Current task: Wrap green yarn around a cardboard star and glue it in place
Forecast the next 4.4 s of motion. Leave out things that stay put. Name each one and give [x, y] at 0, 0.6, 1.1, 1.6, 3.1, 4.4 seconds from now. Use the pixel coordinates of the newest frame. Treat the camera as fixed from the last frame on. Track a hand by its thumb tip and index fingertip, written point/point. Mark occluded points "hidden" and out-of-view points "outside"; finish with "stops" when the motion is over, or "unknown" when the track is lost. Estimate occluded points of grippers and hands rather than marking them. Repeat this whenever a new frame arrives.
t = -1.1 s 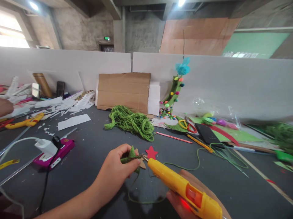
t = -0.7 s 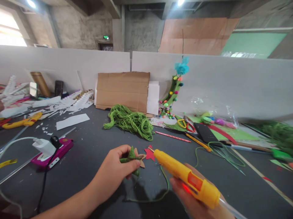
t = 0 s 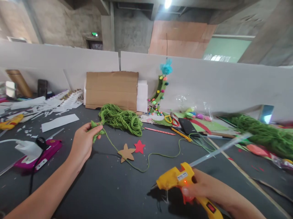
yellow hot glue gun: [182, 180] [168, 170] stops
green yarn-wrapped star: [97, 130] [121, 152] [125, 160] [124, 159] [131, 167] [129, 164]
green yarn strand: [149, 158] [149, 160] [160, 156] [160, 154] [155, 154] [151, 153]
left hand: [106, 126]/[103, 128] [129, 147]/[126, 147] [134, 160]/[130, 162] [134, 155]/[134, 156] [137, 170]/[133, 172] [133, 166]/[131, 170]
right hand: [181, 186]/[178, 188] [165, 161]/[167, 163] [134, 165]/[133, 166] [138, 162]/[134, 166] [143, 171]/[144, 179] [147, 171]/[141, 178]

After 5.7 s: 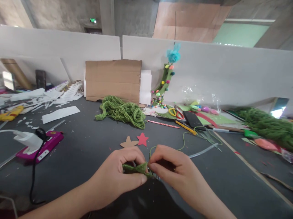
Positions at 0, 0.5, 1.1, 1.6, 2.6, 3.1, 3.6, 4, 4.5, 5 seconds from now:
green yarn-wrapped star: [140, 169] [134, 161] [136, 163] [136, 164] [139, 174] [133, 161] [139, 169] [137, 162] [136, 163] [133, 161]
green yarn strand: [152, 149] [159, 147] [160, 147] [154, 148] [161, 149] [161, 150] [157, 150] [161, 151] [163, 150] [166, 150]
left hand: [143, 176]/[143, 178] [138, 164]/[136, 168] [145, 164]/[141, 163] [139, 168]/[140, 170] [146, 181]/[146, 185] [143, 160]/[139, 162] [145, 174]/[146, 177] [147, 165]/[143, 166] [142, 164]/[139, 167] [142, 159]/[141, 157]
right hand: [151, 163]/[153, 172] [154, 168]/[149, 176] [150, 164]/[149, 173] [152, 165]/[147, 171] [153, 173]/[157, 180] [151, 169]/[147, 179] [157, 166]/[153, 176] [158, 170]/[160, 184] [153, 173]/[152, 189] [152, 169]/[151, 182]

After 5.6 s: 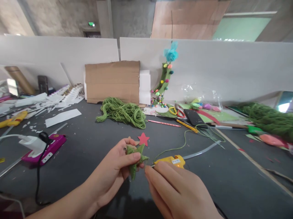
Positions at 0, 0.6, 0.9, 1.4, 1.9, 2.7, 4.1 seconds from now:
green yarn-wrapped star: [135, 158] [144, 158] [143, 163] [138, 155] [134, 159] [144, 182] [132, 160]
green yarn strand: [167, 150] [174, 151] [178, 151] [176, 150] [174, 152] [180, 150] [173, 152]
left hand: [141, 153]/[137, 145] [144, 165]/[146, 154] [153, 183]/[149, 157] [144, 152]/[146, 153] [143, 160]/[143, 160] [149, 186]/[154, 190] [139, 159]/[138, 157]
right hand: [155, 173]/[147, 178] [153, 171]/[146, 173] [156, 168]/[148, 168] [152, 170]/[145, 172] [155, 173]/[147, 177] [153, 167]/[155, 173] [154, 172]/[144, 169]

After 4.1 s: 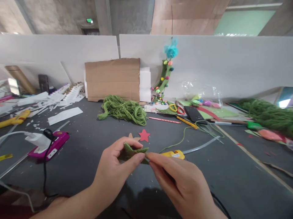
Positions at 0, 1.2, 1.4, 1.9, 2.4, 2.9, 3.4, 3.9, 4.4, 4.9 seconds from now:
green yarn-wrapped star: [135, 153] [141, 166] [141, 166] [140, 159] [146, 167] [140, 157] [139, 159] [142, 160] [141, 160] [141, 153]
green yarn strand: [173, 145] [178, 143] [180, 143] [180, 143] [182, 143] [180, 143] [179, 143] [180, 142] [182, 141] [183, 142]
left hand: [141, 152]/[140, 150] [147, 168]/[150, 175] [146, 165]/[148, 171] [147, 160]/[147, 162] [152, 167]/[152, 171] [147, 154]/[146, 159] [147, 162]/[145, 166] [147, 163]/[144, 166] [147, 162]/[146, 165] [146, 154]/[143, 159]
right hand: [155, 163]/[145, 161] [157, 161]/[155, 169] [153, 162]/[157, 170] [157, 163]/[157, 172] [155, 163]/[160, 167] [154, 157]/[151, 166] [157, 164]/[155, 173] [151, 159]/[155, 167] [156, 156]/[153, 163] [149, 154]/[153, 159]

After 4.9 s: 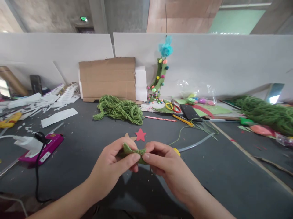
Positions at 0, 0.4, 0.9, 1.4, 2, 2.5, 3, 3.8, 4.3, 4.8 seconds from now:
green yarn-wrapped star: [135, 153] [130, 151] [128, 152] [131, 156] [129, 152] [128, 150] [125, 143] [133, 153] [135, 154] [134, 156]
left hand: [139, 154]/[137, 159] [142, 154]/[139, 149] [140, 156]/[137, 159] [142, 162]/[141, 162] [140, 156]/[136, 159] [141, 154]/[137, 156] [136, 143]/[134, 145] [144, 156]/[141, 156] [143, 158]/[138, 158] [143, 159]/[141, 158]
right hand: [143, 154]/[147, 159] [146, 161]/[143, 169] [145, 160]/[141, 165] [143, 155]/[144, 160] [145, 150]/[143, 154] [147, 148]/[141, 149] [132, 157]/[136, 153] [146, 151]/[143, 157] [143, 151]/[146, 156] [146, 155]/[144, 162]

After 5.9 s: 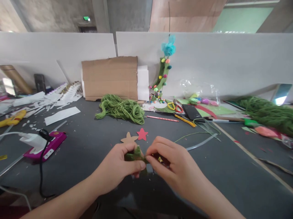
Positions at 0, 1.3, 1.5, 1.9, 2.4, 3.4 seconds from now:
green yarn-wrapped star: [137, 157] [143, 164] [142, 161] [128, 142] [128, 141] [81, 119]
green yarn strand: [182, 137] [187, 138] [188, 138] [184, 142] [188, 142] [285, 158]
left hand: [147, 164]/[143, 164] [149, 167]/[143, 165] [146, 163]/[141, 161] [134, 143]/[132, 143] [134, 141]/[131, 141] [96, 120]/[91, 116]
right hand: [149, 155]/[149, 162] [146, 156]/[150, 159] [143, 155]/[147, 159] [148, 155]/[139, 155] [144, 154]/[136, 153] [144, 111]/[142, 108]

